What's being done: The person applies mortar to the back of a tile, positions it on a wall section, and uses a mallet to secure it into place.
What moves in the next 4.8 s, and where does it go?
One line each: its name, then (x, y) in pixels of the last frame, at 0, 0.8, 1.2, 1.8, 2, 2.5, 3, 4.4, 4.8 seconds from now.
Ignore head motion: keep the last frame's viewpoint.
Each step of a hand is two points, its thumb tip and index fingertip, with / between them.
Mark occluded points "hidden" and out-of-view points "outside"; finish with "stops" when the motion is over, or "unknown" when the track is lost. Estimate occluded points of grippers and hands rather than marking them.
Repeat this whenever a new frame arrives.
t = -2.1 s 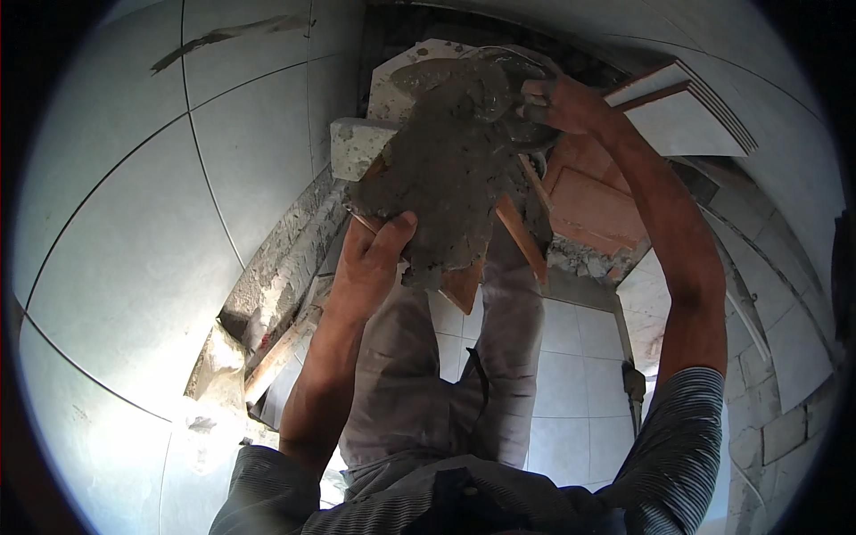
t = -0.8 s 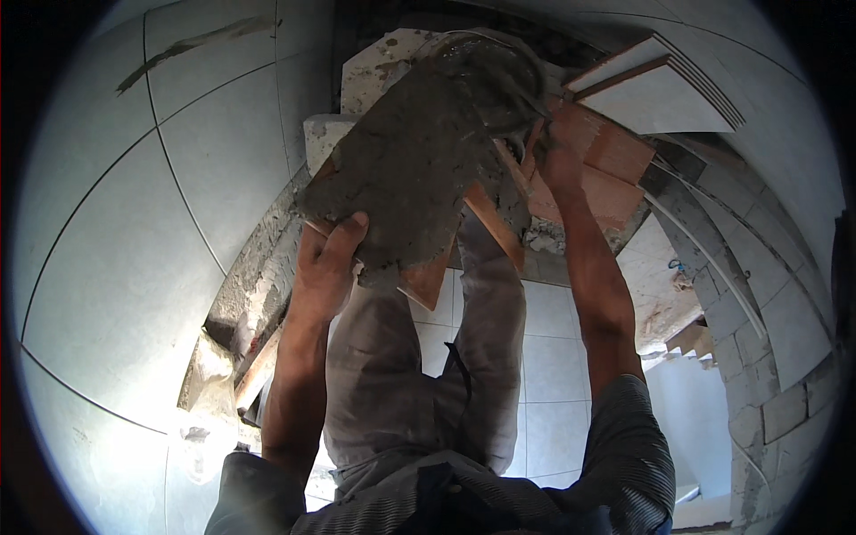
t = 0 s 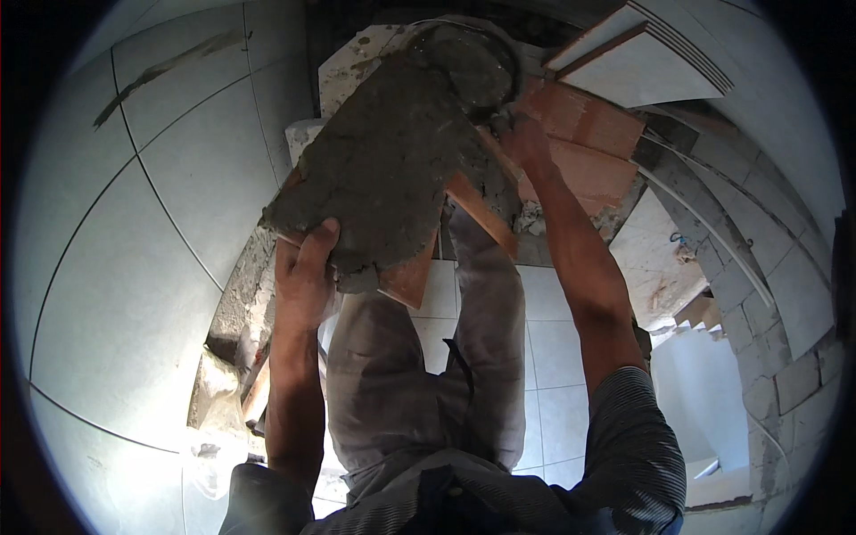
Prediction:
wooden-handled trowel: (481, 107) (462, 97) (461, 100) (459, 114) (464, 125) (468, 135) (467, 158) (497, 98) (508, 95)
left hand: (332, 224)/(326, 184) (325, 224)/(314, 188) (329, 225)/(318, 185) (330, 226)/(327, 189) (330, 224)/(329, 189) (330, 220)/(322, 185) (332, 225)/(328, 190) (329, 234)/(332, 202) (329, 227)/(320, 189)
right hand: (495, 123)/(510, 113) (478, 121)/(483, 106) (480, 128)/(481, 114) (479, 144)/(476, 124) (484, 156)/(480, 136) (499, 165)/(481, 136) (507, 187)/(480, 160) (531, 126)/(534, 103) (517, 120)/(530, 103)

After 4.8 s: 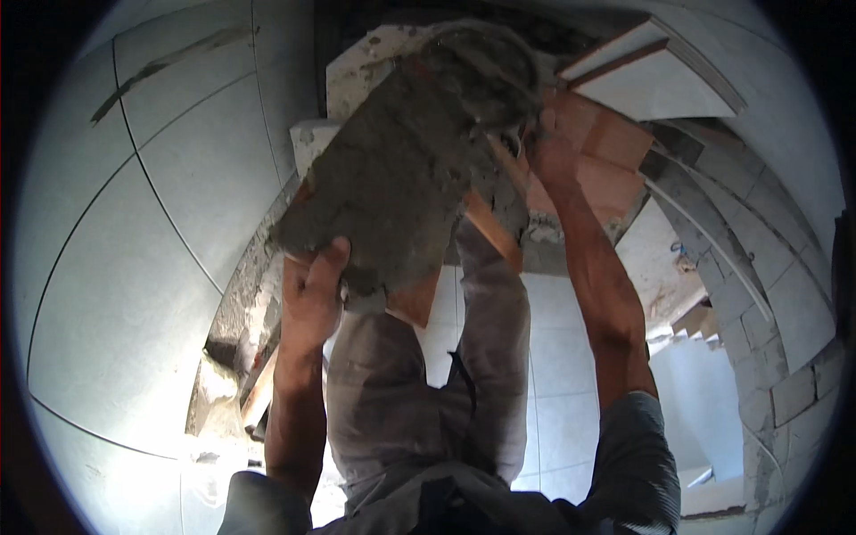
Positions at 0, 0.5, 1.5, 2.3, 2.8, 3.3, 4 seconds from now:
wooden-handled trowel: (519, 94) (512, 104) (492, 160) (469, 183) (471, 192) (491, 184) (506, 111)
left hand: (338, 230)/(327, 188) (346, 225)/(339, 185) (335, 221)/(318, 175) (338, 218)/(300, 172) (338, 218)/(301, 174) (337, 220)/(305, 175) (330, 228)/(304, 183)
right hand: (527, 119)/(540, 102) (526, 113)/(539, 91) (512, 187)/(516, 180) (489, 213)/(485, 200) (493, 223)/(489, 209) (528, 222)/(525, 205) (507, 144)/(525, 124)

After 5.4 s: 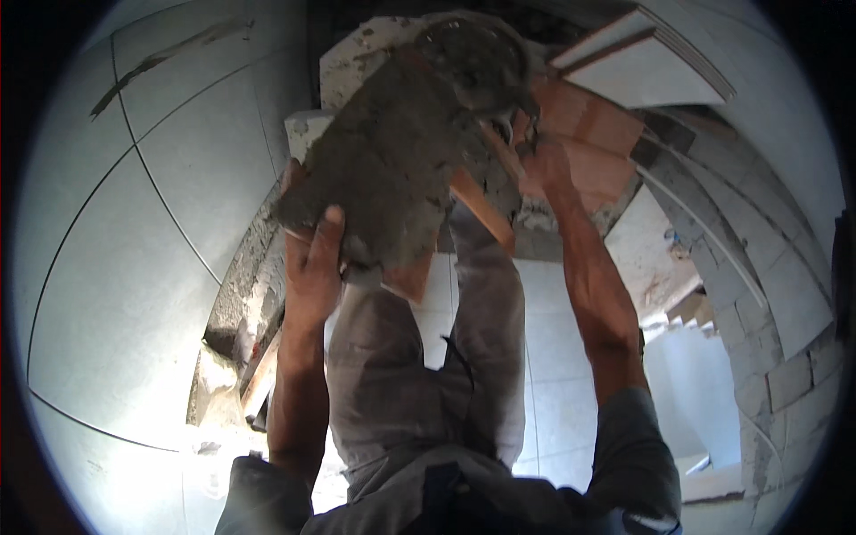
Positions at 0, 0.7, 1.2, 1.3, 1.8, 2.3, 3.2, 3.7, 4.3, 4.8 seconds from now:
wooden-handled trowel: (508, 110) (503, 151) (460, 162) (461, 171) (455, 227) (440, 233) (515, 104) (513, 94) (524, 108) (480, 208)
left hand: (344, 210)/(315, 165) (344, 196)/(313, 167) (338, 203)/(309, 163) (334, 201)/(307, 162) (335, 199)/(308, 164) (351, 210)/(301, 166) (358, 215)/(302, 169) (351, 216)/(299, 174) (350, 215)/(305, 173) (316, 202)/(306, 165)
right hand: (527, 142)/(536, 133) (525, 182)/(529, 163) (491, 196)/(488, 181) (491, 205)/(487, 191) (476, 252)/(478, 241) (475, 256)/(475, 248) (538, 143)/(538, 129) (524, 121)/(535, 112) (527, 153)/(535, 140) (509, 247)/(504, 239)

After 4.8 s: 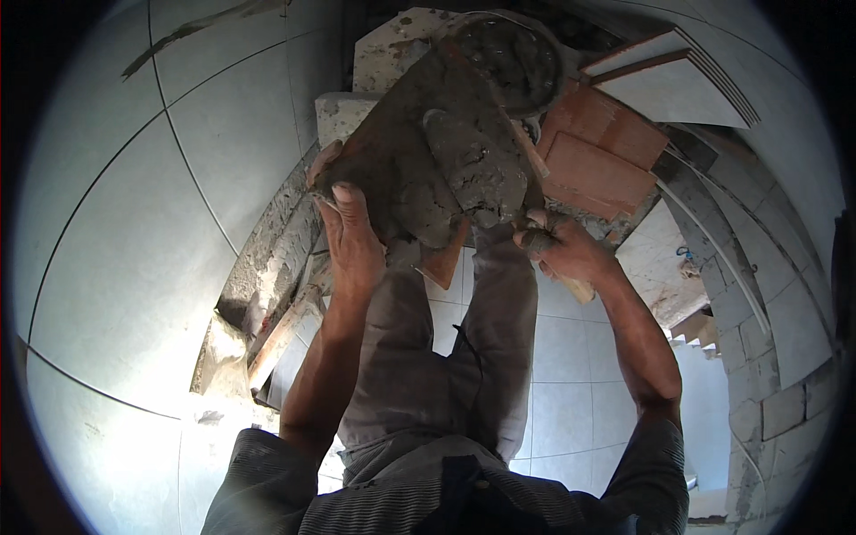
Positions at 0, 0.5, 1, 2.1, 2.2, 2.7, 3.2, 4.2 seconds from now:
notched mortar-coated tile: (428, 151) (417, 154) (410, 149) (420, 143) (415, 147) (427, 145) (408, 140) (411, 232)
wooden-handled trowel: (500, 203) (460, 272) (419, 225) (541, 103) (539, 105) (527, 120) stops
left hand: (346, 183)/(335, 146) (314, 220)/(314, 156) (299, 204)/(311, 155) (344, 182)/(315, 150) (342, 185)/(311, 151) (352, 179)/(341, 139) (334, 175)/(303, 135) (222, 355)/(177, 301)
right hand: (524, 243)/(520, 235) (471, 304)/(473, 297) (456, 250)/(467, 238) (545, 158)/(554, 144) (535, 162)/(545, 148) (568, 163)/(563, 157) (532, 183)/(527, 181) (538, 278)/(537, 272)

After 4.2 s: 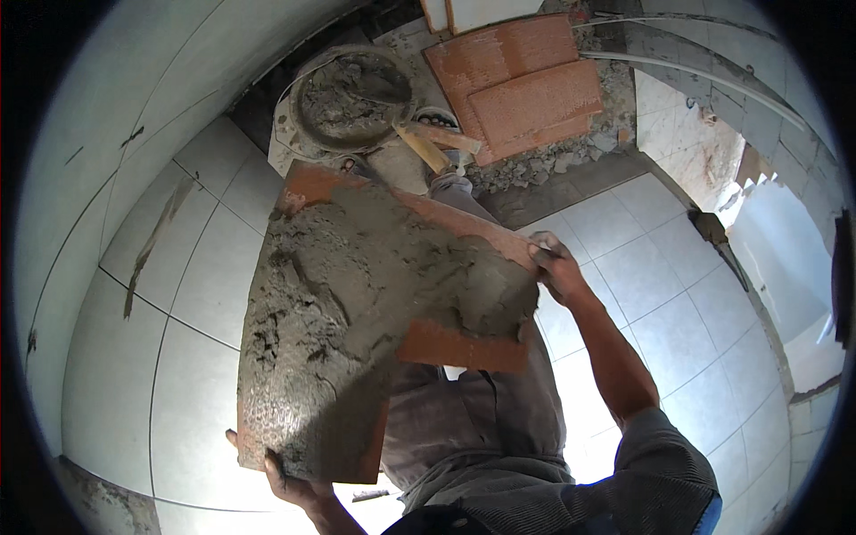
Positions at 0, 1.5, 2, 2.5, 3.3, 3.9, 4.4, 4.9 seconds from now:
notched mortar-coated tile: (361, 301) (516, 74) (525, 78) (515, 72) (515, 63) (503, 63) stops
wooden-handled trowel: (396, 123) (396, 123) (396, 123) (396, 123) (396, 123) (396, 123) (412, 105) (440, 88)
left hand: (262, 453)/(234, 431) (460, 42)/(466, 42) (460, 61)/(458, 58) (446, 58)/(426, 60) (450, 38)/(421, 49) (419, 42)/(412, 12) (285, 111)/(280, 100) (283, 106)/(281, 93)
right hand: (529, 249)/(528, 243) (612, 153)/(605, 152) (604, 153)/(597, 152) (591, 141)/(585, 142) (597, 132)/(593, 131) (455, 107)/(455, 92) (435, 125)/(437, 111) (493, 101)/(468, 76)

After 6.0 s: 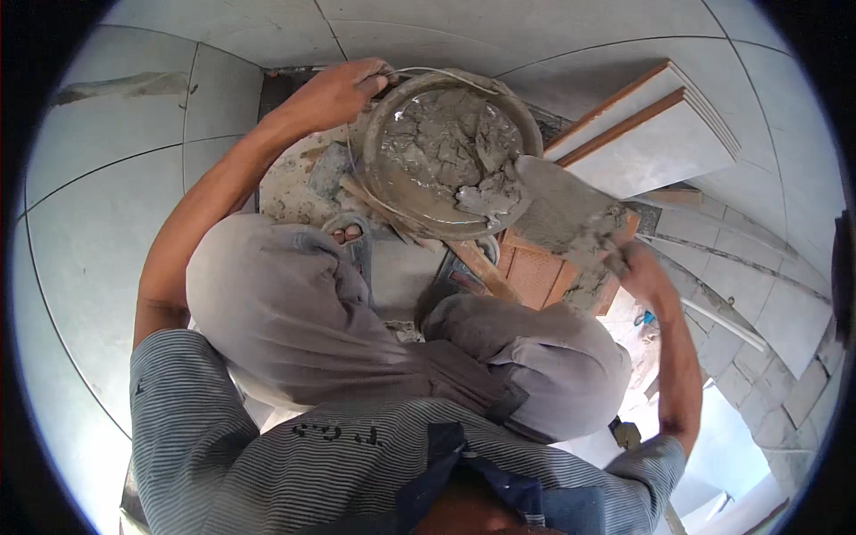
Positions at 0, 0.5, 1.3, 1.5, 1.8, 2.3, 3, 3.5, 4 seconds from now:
wooden-handled trowel: (586, 230) (489, 145) (472, 218) (482, 213) (518, 222) (599, 307) (545, 317) (580, 277) (552, 315)
round mortar bucket: (452, 155) (455, 153) (451, 155) (451, 155) (439, 153) (417, 143) stops
left hand: (385, 80)/(385, 74) (388, 85)/(387, 92) (388, 87)/(392, 90) (378, 82)/(382, 86) (366, 52)/(360, 74) (385, 43)/(369, 57) stops
right hand: (602, 258)/(600, 248) (546, 201)/(549, 185) (505, 246)/(506, 241) (502, 244)/(499, 234) (522, 268)/(517, 258) (572, 321)/(575, 316) (529, 321)/(524, 321) (563, 284)/(561, 285) (536, 317)/(529, 318)

